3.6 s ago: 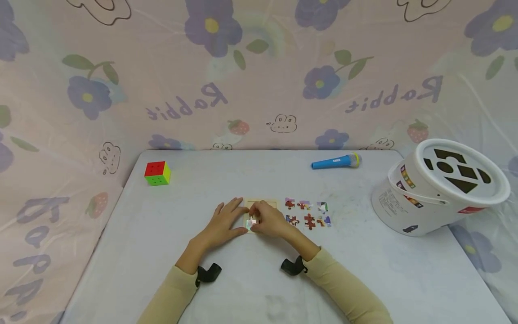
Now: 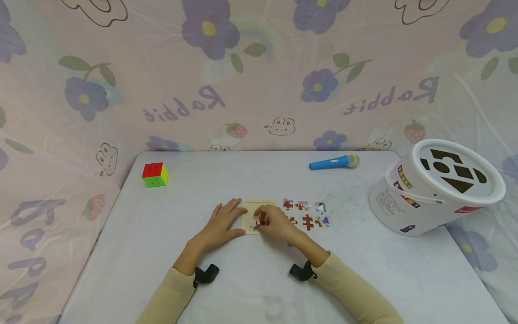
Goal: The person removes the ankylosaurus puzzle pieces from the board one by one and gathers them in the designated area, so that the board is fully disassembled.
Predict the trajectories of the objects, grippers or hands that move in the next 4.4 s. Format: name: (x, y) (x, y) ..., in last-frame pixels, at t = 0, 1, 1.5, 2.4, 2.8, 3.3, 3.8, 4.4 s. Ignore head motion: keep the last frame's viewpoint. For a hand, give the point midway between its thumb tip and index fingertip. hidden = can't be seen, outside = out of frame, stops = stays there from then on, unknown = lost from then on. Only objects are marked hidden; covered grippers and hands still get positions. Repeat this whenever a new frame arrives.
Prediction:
jigsaw edge piece with brown dinosaur legs: (258, 224) (264, 216) (308, 231) (311, 239) stops
right hand: (258, 225) (266, 215) (309, 231) (314, 238) (314, 239) (297, 225) (268, 227) (268, 222)

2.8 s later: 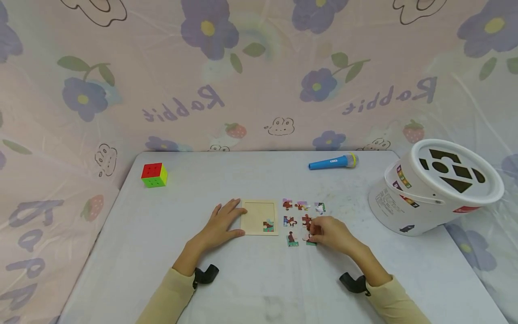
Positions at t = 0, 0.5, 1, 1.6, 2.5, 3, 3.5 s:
brown, white and teal jigsaw corner piece: (269, 226) (269, 226) (268, 224) (267, 225) (329, 238) stops
right hand: (314, 239) (296, 225) (267, 227) (267, 223) (331, 234) stops

